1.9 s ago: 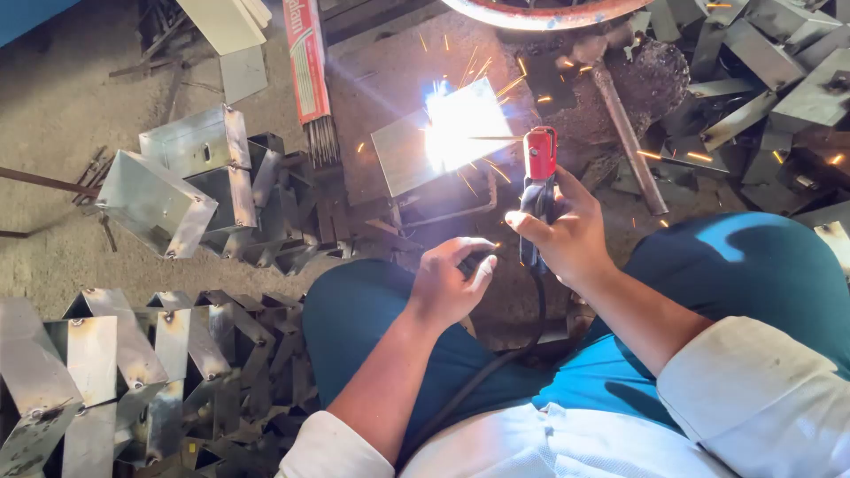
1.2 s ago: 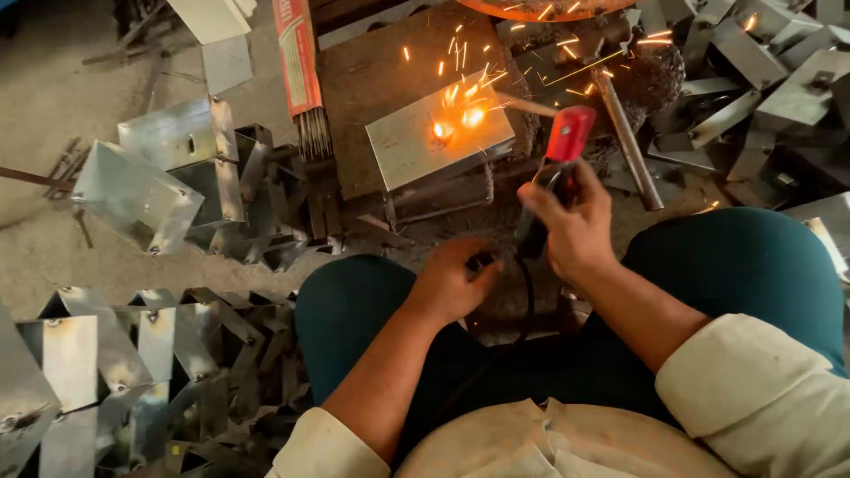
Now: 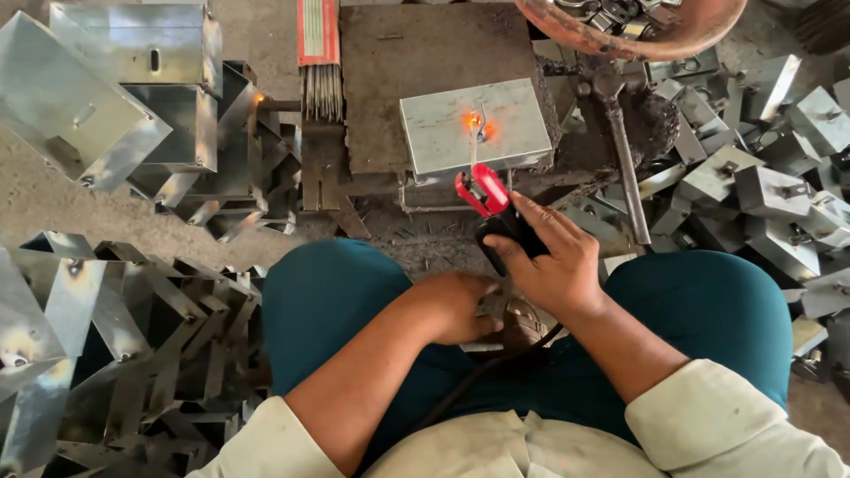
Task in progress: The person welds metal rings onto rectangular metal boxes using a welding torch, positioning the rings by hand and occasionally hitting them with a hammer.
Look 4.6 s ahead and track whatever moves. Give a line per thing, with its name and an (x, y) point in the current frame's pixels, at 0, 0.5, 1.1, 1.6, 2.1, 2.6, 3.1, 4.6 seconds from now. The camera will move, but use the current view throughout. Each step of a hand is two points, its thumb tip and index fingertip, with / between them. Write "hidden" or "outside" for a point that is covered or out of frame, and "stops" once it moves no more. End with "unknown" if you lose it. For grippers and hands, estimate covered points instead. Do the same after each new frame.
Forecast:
red and black welding electrode holder: (501, 216) (478, 231) (485, 226) (472, 232) (492, 216) (498, 215) stops
left hand: (496, 329)/(494, 287) (498, 332)/(491, 292) (495, 334)/(495, 295) (494, 329)/(499, 286) (494, 329)/(495, 285) (493, 325)/(498, 294) (489, 323)/(492, 297) (491, 324)/(492, 307)
right hand: (491, 241)/(518, 195) (486, 249)/(487, 226) (490, 242)/(492, 215) (484, 254)/(474, 221) (496, 230)/(506, 196) (501, 228)/(512, 196) stops

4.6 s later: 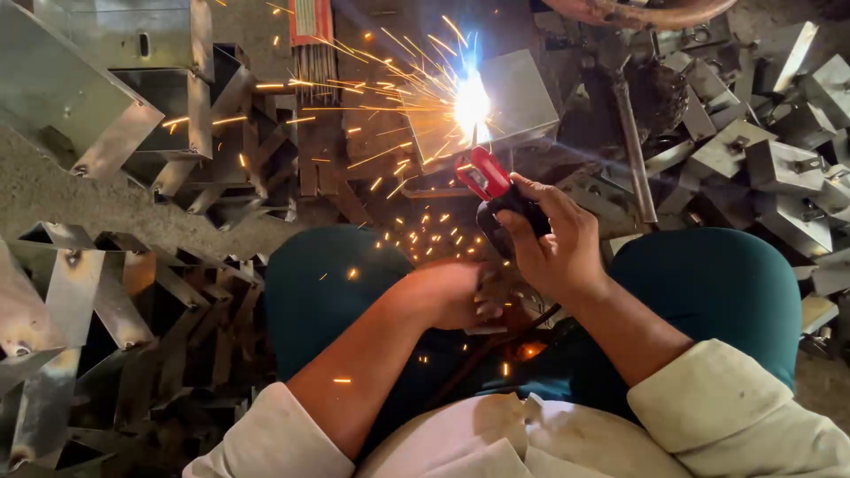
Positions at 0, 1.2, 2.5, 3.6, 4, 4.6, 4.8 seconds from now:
red and black welding electrode holder: (501, 199) (784, 269) (691, 317) hidden hidden hidden hidden
rectangular sheet metal box: (479, 109) (479, 109) (803, 61) hidden hidden (706, 128) (706, 128)
rectangular sheet metal box: (69, 90) (69, 90) hidden (51, 98) (127, 63) (481, 182) (499, 162)
left hand: (492, 313)/(493, 296) (311, 127)/(264, 74) outside (114, 183)/(81, 159) (105, 65)/(86, 70) (513, 144)/(487, 124) (521, 148)/(502, 98)
right hand: (505, 211)/(517, 180) (804, 219)/(789, 215) (697, 311)/(687, 323) (502, 240)/(509, 250) (509, 247)/(519, 252) (544, 210)/(539, 210) (520, 221)/(519, 221)

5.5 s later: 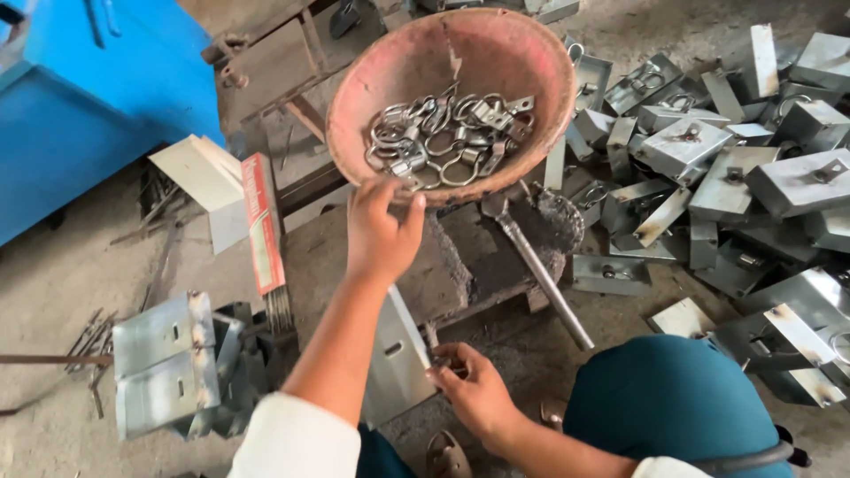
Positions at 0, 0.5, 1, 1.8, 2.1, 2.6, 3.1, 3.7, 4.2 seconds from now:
rectangular sheet metal box: (390, 353) (390, 353) (390, 353) (390, 353) (390, 353) (399, 334) (384, 342) (394, 332) (398, 329)
shiny metal ring with tab: hidden hidden (395, 236) (414, 353) (399, 331) (388, 314) (375, 316) (385, 303) (392, 308)
metal-handled hammer: (531, 263) (531, 263) (531, 263) (531, 263) (531, 263) (521, 234) (474, 269) (578, 369) hidden
left hand: (417, 200)/(406, 182) (394, 156)/(385, 139) (355, 228)/(371, 221) (383, 349)/(392, 328) (362, 313)/(382, 309) (380, 291)/(375, 289) (367, 287)/(359, 288) (365, 280)/(369, 277) (378, 290)/(369, 273)
right hand: (432, 369)/(433, 360) (433, 362)/(439, 358) (470, 322)/(453, 327) (465, 356)/(453, 341) (484, 331)/(484, 297) (537, 267)/(557, 235) (512, 307)/(530, 267) (511, 397)/(516, 356) (529, 351)/(543, 336)

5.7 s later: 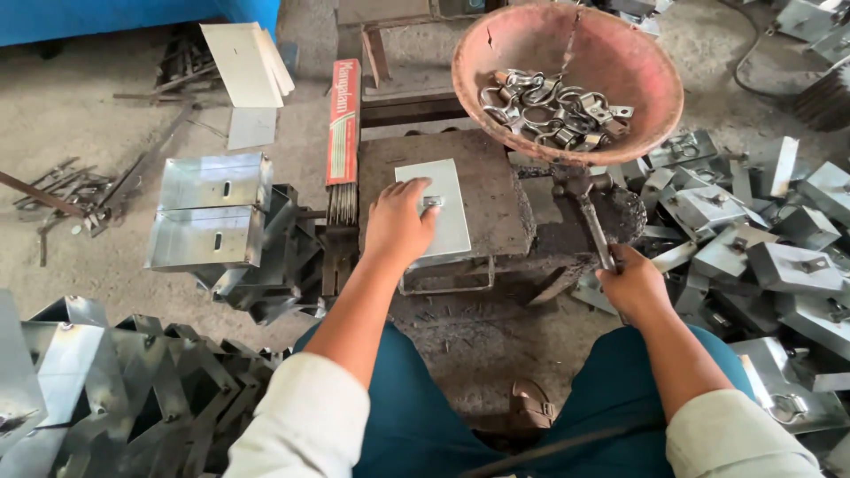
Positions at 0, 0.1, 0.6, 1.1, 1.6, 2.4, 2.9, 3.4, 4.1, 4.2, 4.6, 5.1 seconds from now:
red and black welding electrode holder: hidden hidden hidden (775, 413) (724, 232) (584, 255) (541, 248) (524, 249) (518, 251) stops
shiny metal ring with tab: (433, 203) (430, 204) (435, 194) (437, 194) (438, 191) (435, 189) stops
left hand: (436, 207)/(429, 188) (433, 200)/(428, 195) (430, 191)/(429, 186) (435, 189)/(433, 185) (432, 190)/(431, 184) (428, 189)/(429, 184) (427, 187)/(425, 181) (411, 179)/(391, 158) (401, 171)/(380, 155) (400, 171)/(380, 156) (399, 171)/(377, 157) (392, 171)/(373, 157)
right hand: (598, 273)/(612, 246) (598, 271)/(620, 243) (750, 399)/(761, 432) (764, 409)/(774, 431) (698, 261)/(718, 245) (565, 296)/(601, 241) (530, 297)/(558, 245) (514, 296)/(541, 249) (508, 299)/(534, 250) (507, 298)/(533, 248) (507, 298)/(529, 248) (503, 296)/(526, 246)

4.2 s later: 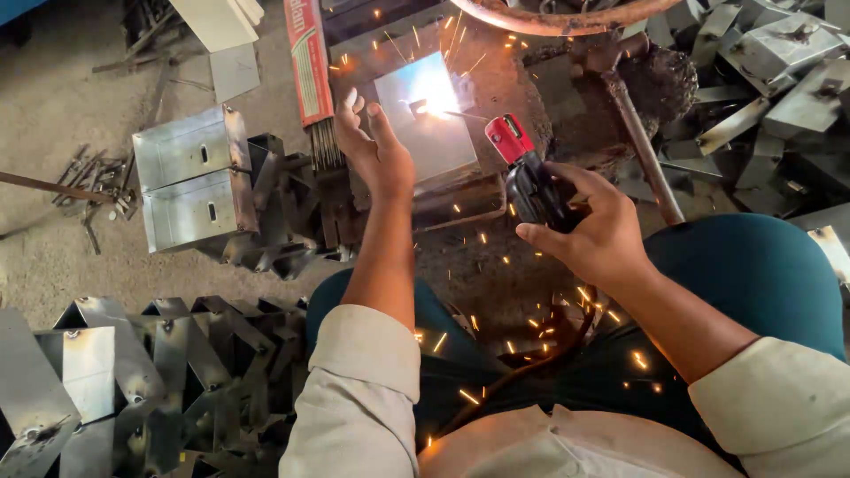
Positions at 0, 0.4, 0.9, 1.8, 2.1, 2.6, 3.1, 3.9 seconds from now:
red and black welding electrode holder: (527, 174) (525, 174) (522, 172) (598, 137) (610, 137) (658, 137) (672, 134) (578, 178)
rectangular sheet metal box: (426, 121) (426, 121) (426, 121) (426, 121) (426, 121) (422, 116) (456, 109) (443, 149)
shiny metal ring with tab: (420, 108) (420, 108) (420, 108) (420, 108) (420, 108) (424, 120) (451, 83) (436, 144)
left hand: (375, 106)/(351, 92) (373, 105)/(349, 94) (367, 107)/(345, 94) (352, 131)/(324, 115) (483, 176)/(395, 169) (431, 147)/(371, 153) (396, 176)/(487, 166) (403, 215)/(377, 118)
right hand: (521, 234)/(547, 167) (520, 234)/(541, 168) (516, 233)/(537, 166) (611, 170)/(592, 147) (658, 156)/(611, 150) (677, 172)/(649, 155) (690, 179)/(669, 135) (589, 235)/(611, 182)

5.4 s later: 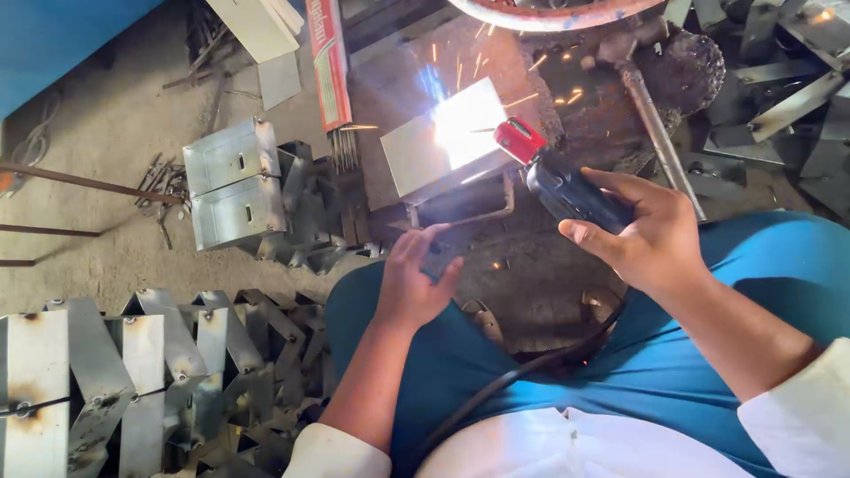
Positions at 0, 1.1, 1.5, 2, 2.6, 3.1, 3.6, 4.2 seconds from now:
red and black welding electrode holder: (552, 173) (563, 162) (555, 174) (461, 241) (455, 233) (457, 230) stops
left hand: (458, 261)/(445, 225) (552, 319)/(546, 274) (605, 352)/(604, 319) (595, 328)/(604, 303) (594, 323)/(608, 301) (607, 309)/(619, 285) (624, 297)/(642, 276) (613, 308)/(629, 286)
right hand: (565, 230)/(587, 174) (594, 205)/(593, 169) (580, 250)/(583, 177) (487, 300)/(478, 259) (481, 294)/(474, 250) (484, 293)/(477, 249) (487, 286)/(477, 244) (489, 285)/(480, 245)

